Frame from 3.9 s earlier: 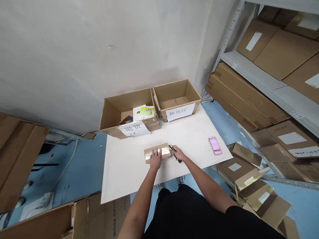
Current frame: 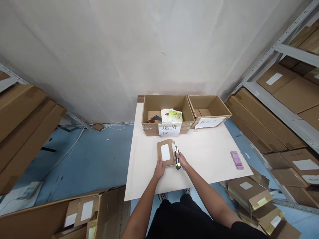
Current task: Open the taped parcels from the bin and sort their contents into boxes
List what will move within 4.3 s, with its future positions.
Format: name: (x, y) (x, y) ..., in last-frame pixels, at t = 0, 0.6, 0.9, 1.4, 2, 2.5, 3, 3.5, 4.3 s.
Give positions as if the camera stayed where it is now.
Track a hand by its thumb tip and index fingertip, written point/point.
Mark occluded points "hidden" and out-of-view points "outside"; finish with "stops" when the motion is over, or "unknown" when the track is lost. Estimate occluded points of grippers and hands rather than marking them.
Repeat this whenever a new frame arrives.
small taped cardboard parcel: (166, 153) (159, 154) (174, 161) (176, 159) (177, 157) (184, 154) (186, 154) stops
black and yellow utility knife: (177, 158) (174, 156) (172, 147) (175, 149) (188, 171) (197, 152) (201, 157) (199, 161) (190, 141)
left hand: (163, 164)/(161, 157) (155, 164)/(157, 145) (173, 169)/(170, 150) (176, 168)/(171, 149) (177, 168)/(171, 149) (188, 166)/(180, 155) (190, 161)/(187, 152) (189, 160)/(186, 152) (184, 161)/(180, 156)
right hand: (175, 152)/(174, 154) (171, 152)/(171, 153) (172, 150)/(172, 144) (176, 151)/(173, 147) (192, 178)/(187, 170) (191, 154)/(197, 149) (203, 154)/(201, 149) (202, 157)/(199, 154) (189, 143)/(194, 139)

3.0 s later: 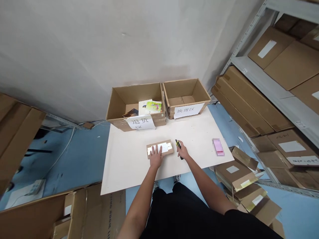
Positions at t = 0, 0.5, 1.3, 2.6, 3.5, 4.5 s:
black and yellow utility knife: (179, 149) (177, 153) (169, 134) (175, 154) (184, 149) (184, 149)
left hand: (163, 155)/(161, 146) (163, 154)/(161, 146) (157, 156)/(154, 151) (159, 155)/(157, 147) (159, 152)/(158, 142) (147, 155)/(149, 157)
right hand: (177, 146)/(178, 141) (175, 150)/(174, 147) (164, 137)/(171, 131) (173, 148)/(174, 148) (190, 144)/(191, 142) (155, 149)/(162, 140)

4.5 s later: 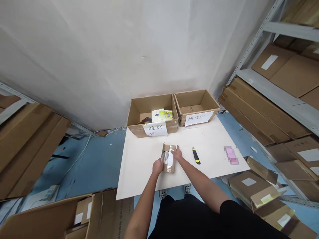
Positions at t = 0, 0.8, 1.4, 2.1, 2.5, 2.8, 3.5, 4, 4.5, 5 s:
crumpled white packing wrap: hidden (170, 155) (170, 155) (170, 155) (170, 155) (171, 154) (167, 161) (166, 162) (171, 162) (171, 162)
left hand: (162, 159)/(163, 162) (166, 164)/(169, 160) (173, 166)/(176, 160) (168, 163)/(167, 156) (165, 161)/(168, 160) (175, 159)/(177, 158) (162, 164)/(165, 155) (158, 162)/(161, 163) (169, 173)/(171, 165) (170, 173)/(171, 166)
right hand: (168, 154)/(174, 146) (180, 158)/(182, 151) (174, 157)/(173, 156) (172, 150)/(169, 142) (173, 148)/(169, 143) (173, 148)/(169, 144) (172, 161)/(170, 144) (171, 159)/(170, 145) (171, 153)/(169, 148) (168, 155)/(167, 148)

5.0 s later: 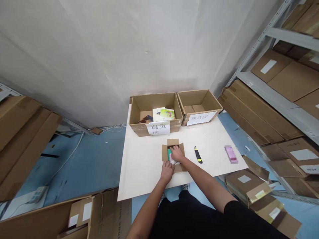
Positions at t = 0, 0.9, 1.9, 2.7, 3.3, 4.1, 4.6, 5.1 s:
small taped cardboard parcel: (173, 155) (171, 157) (160, 154) (160, 155) (148, 153) (142, 155) stops
green product box: (170, 155) (168, 158) (155, 155) (155, 155) (154, 145) (179, 153) (185, 152) (183, 153)
crumpled white packing wrap: (174, 161) (174, 161) (174, 161) (174, 161) (174, 161) (141, 155) stops
left hand: (173, 172)/(175, 165) (171, 172)/(172, 165) (157, 169)/(160, 163) (157, 169)/(159, 163) (145, 167)/(149, 163) (149, 163)/(150, 154) (177, 147)/(177, 142) (178, 157)/(180, 144)
right hand: (172, 154)/(170, 148) (170, 162)/(168, 151) (158, 153)/(156, 143) (157, 159)/(155, 148) (160, 144)/(158, 131) (178, 153)/(178, 143) (183, 153)/(180, 145) (182, 156)/(178, 149)

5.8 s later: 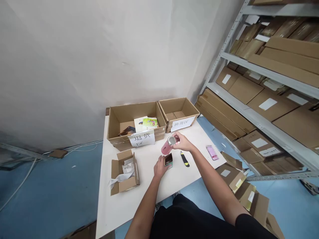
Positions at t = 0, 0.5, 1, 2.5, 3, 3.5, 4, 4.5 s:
green product box: (168, 160) (175, 179) stops
pink bottle with silver lid: (169, 145) (170, 147) (172, 146) (178, 139) (178, 139) (176, 140) (173, 141) (170, 146)
left hand: (168, 165)/(165, 157) (167, 166)/(157, 149) (175, 141)/(163, 129) (181, 133)/(163, 118) (184, 134)/(165, 119) (181, 134)/(164, 122) (177, 138)/(160, 128) (174, 146)/(157, 134)
right hand: (172, 147)/(172, 139) (169, 144)/(168, 136) (174, 140)/(171, 127) (182, 151)/(180, 128) (180, 151)/(181, 129) (178, 154)/(179, 131) (175, 154)/(178, 134) (174, 148)/(174, 134)

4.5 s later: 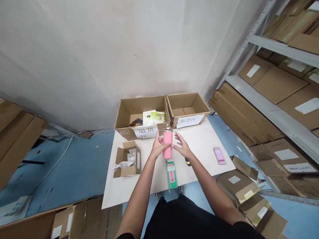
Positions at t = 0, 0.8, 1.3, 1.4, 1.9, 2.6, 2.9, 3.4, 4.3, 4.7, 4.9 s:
green product box: (171, 175) (169, 166) (161, 158) (161, 157) (164, 156) (167, 157) (168, 157) (166, 146) (178, 112) hidden hidden
pink bottle with silver lid: (167, 144) (183, 151) (184, 152) (184, 151) (170, 150) (167, 156) (168, 155) hidden hidden hidden hidden
left hand: (171, 144)/(157, 130) (170, 176)/(173, 166) (170, 164)/(172, 159) (167, 162)/(169, 155) (169, 159)/(165, 151) (167, 162)/(165, 152) (165, 161)/(167, 152) (164, 149)/(164, 143) (169, 111)/(167, 100) (152, 128)/(152, 118) (133, 148)/(132, 137)
right hand: (170, 147)/(174, 132) (184, 148)/(186, 137) (184, 152)/(186, 141) (184, 151)/(186, 142) (170, 150)/(171, 141) (172, 165)/(172, 155) (169, 160)/(171, 156) (168, 148)/(171, 146) (180, 110)/(183, 102) (162, 128)/(162, 117) (141, 147)/(140, 136)

